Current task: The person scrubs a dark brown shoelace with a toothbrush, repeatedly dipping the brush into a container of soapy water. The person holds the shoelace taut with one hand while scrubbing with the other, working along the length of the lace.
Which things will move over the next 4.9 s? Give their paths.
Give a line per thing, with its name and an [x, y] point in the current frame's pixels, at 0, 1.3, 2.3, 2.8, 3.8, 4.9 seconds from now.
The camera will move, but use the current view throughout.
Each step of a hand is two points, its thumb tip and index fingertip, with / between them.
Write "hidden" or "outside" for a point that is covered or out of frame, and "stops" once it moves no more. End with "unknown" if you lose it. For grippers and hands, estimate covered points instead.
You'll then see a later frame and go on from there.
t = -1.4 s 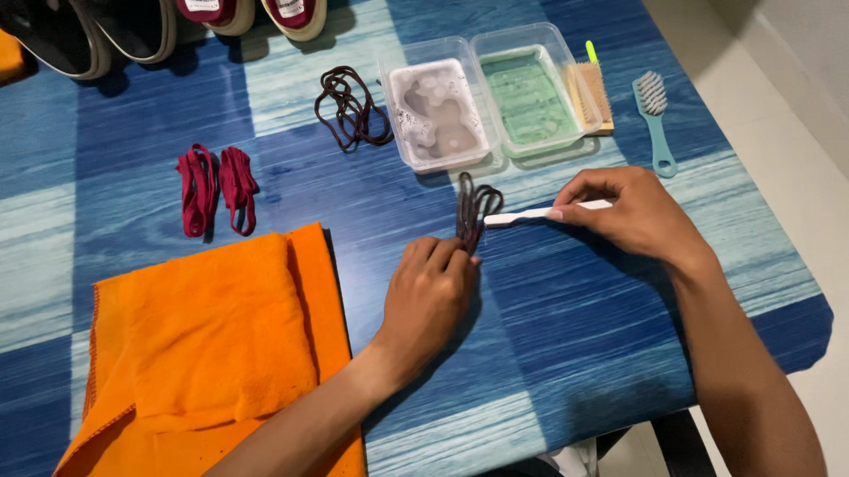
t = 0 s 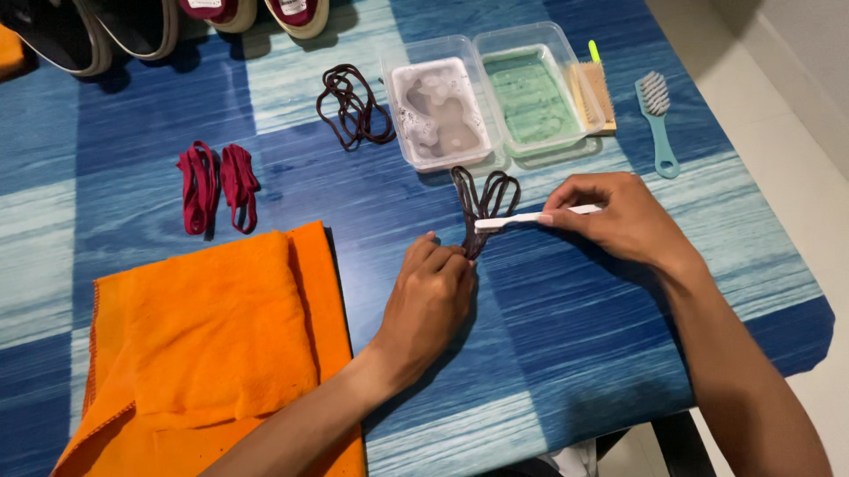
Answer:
white toothbrush: [537, 217] [538, 214] [527, 219] [529, 227] [540, 226] [533, 234]
right hand: [542, 223]/[540, 211] [547, 223]/[545, 211] [532, 226]/[535, 215] [535, 238]/[534, 225] [541, 228]/[554, 233] [533, 236]/[545, 238]

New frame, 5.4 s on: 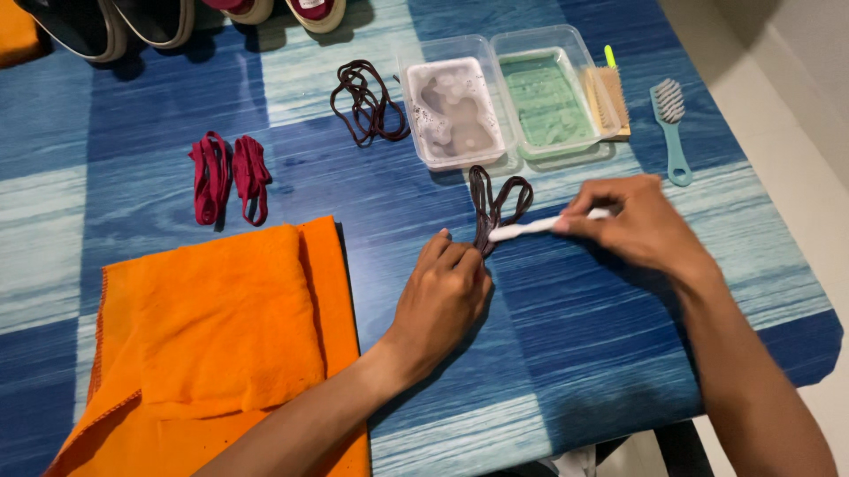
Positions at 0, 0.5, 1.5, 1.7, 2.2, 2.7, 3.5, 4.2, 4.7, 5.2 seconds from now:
white toothbrush: [550, 224] [557, 213] [604, 147] [609, 126] [597, 123] [555, 220] [560, 210] [556, 217] [561, 209] [559, 208]
left hand: [482, 265]/[476, 274] [480, 269]/[476, 272] [479, 269]/[472, 277] [492, 269]/[477, 266] [488, 261]/[478, 266] [482, 263]/[481, 267] [486, 269]/[493, 251] stops
right hand: [552, 228]/[564, 228] [568, 221]/[574, 210] [611, 160]/[615, 157] [620, 148]/[621, 134] [617, 136]/[613, 130] [563, 221]/[559, 210] [570, 214]/[566, 198] [563, 225]/[560, 210] [567, 213]/[567, 197] [566, 216]/[565, 200]

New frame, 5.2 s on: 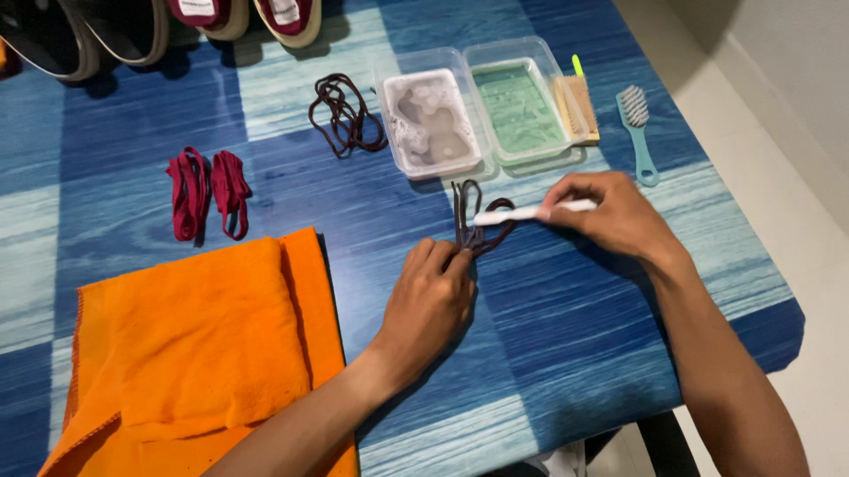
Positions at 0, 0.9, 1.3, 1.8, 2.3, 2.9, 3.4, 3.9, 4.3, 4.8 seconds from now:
white toothbrush: [535, 212] [529, 234] [534, 215] [532, 216] [538, 213] [530, 235] [537, 201] [530, 223] [533, 221] [537, 219]
left hand: [465, 275]/[470, 256] [465, 267]/[463, 266] [465, 266]/[463, 270] [464, 267]/[459, 279] [463, 267]/[457, 281] [463, 272]/[458, 278] [459, 271]/[469, 260] [461, 273]/[467, 263] [461, 276]/[467, 263] [465, 277]/[477, 251]
right hand: [542, 219]/[540, 204] [537, 235]/[532, 225] [544, 219]/[539, 208] [540, 218]/[539, 207] [548, 220]/[545, 206] [539, 236]/[535, 225] [542, 206]/[544, 192] [538, 225]/[535, 212] stops

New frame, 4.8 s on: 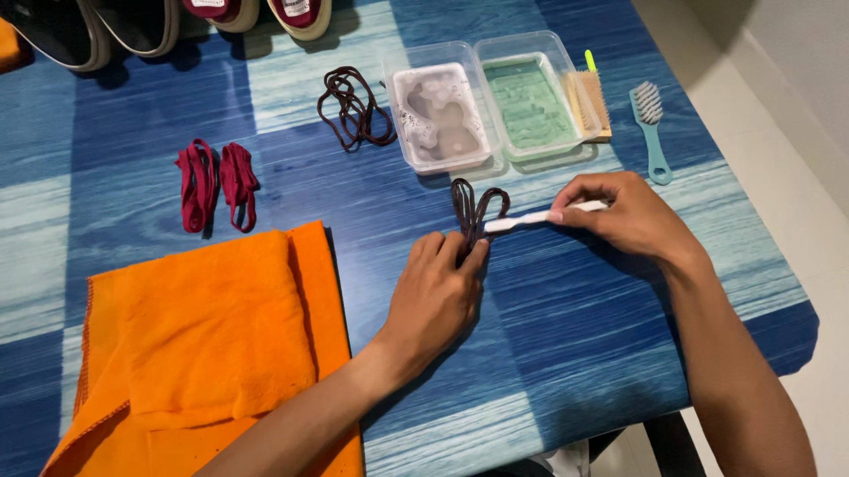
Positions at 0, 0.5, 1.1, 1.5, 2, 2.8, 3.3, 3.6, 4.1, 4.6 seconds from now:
white toothbrush: [547, 216] [547, 212] [564, 187] [533, 212] [535, 211] [541, 214] [562, 214] [550, 208] [560, 197] [567, 185]
right hand: [553, 220]/[550, 206] [556, 221]/[550, 205] [566, 188]/[574, 189] [540, 215]/[539, 200] [543, 216]/[540, 202] [547, 222]/[544, 207] [566, 216]/[569, 216] [559, 213]/[555, 198] [569, 203]/[567, 189] [573, 190]/[575, 176]

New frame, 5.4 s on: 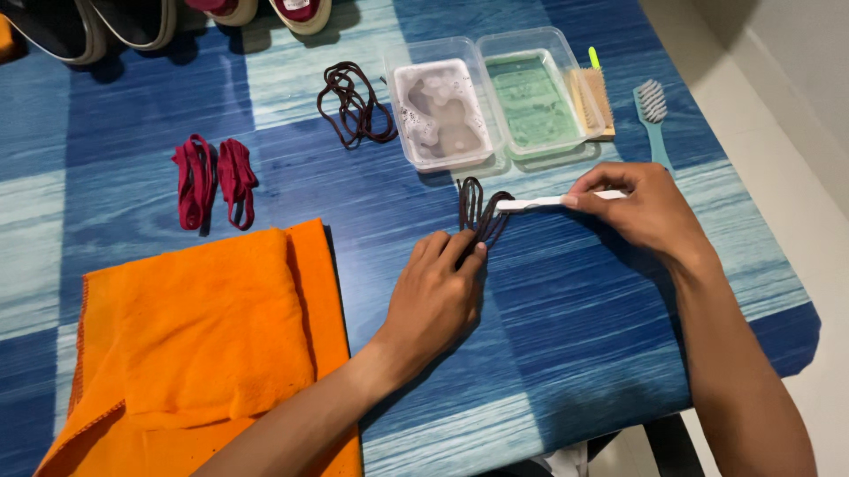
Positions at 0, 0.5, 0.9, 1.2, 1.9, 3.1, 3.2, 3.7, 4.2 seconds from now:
white toothbrush: [561, 200] [600, 147] [580, 128] [582, 127] [573, 176] [558, 217] [559, 211] [550, 220] [559, 213]
right hand: [563, 199]/[569, 201] [607, 150]/[613, 149] [597, 144]/[591, 131] [601, 138]/[595, 131] [588, 178]/[583, 163] [564, 216]/[560, 216] [564, 211]/[563, 211] [561, 227]/[553, 212] [573, 220]/[566, 206]

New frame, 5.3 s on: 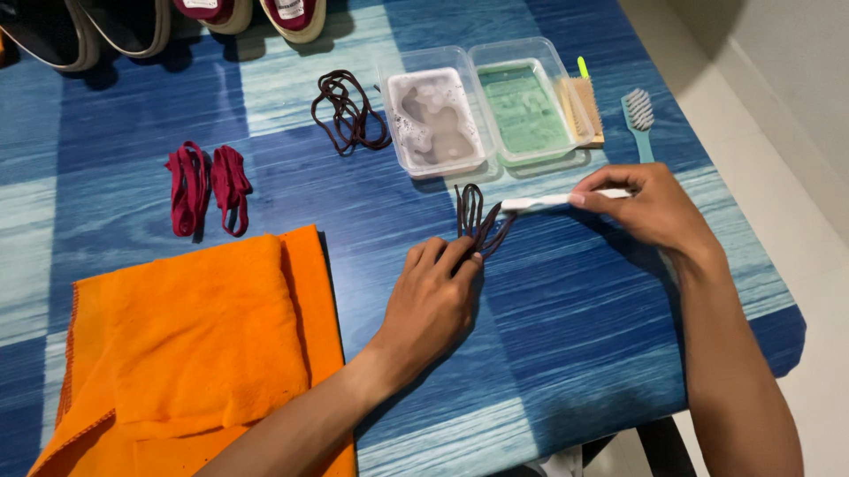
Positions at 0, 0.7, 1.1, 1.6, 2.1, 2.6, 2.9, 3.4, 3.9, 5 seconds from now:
white toothbrush: [566, 199] [558, 197] [561, 198] [534, 220] [551, 205] [546, 209] [545, 210] [536, 231] [550, 207] [532, 213]
right hand: [569, 197]/[571, 200] [566, 202]/[565, 187] [570, 206]/[569, 193] [547, 227]/[540, 213] [562, 214]/[559, 198] [558, 213]/[554, 199] [556, 214]/[552, 202] [547, 237]/[539, 225] [561, 212]/[556, 199] [539, 216]/[536, 204]

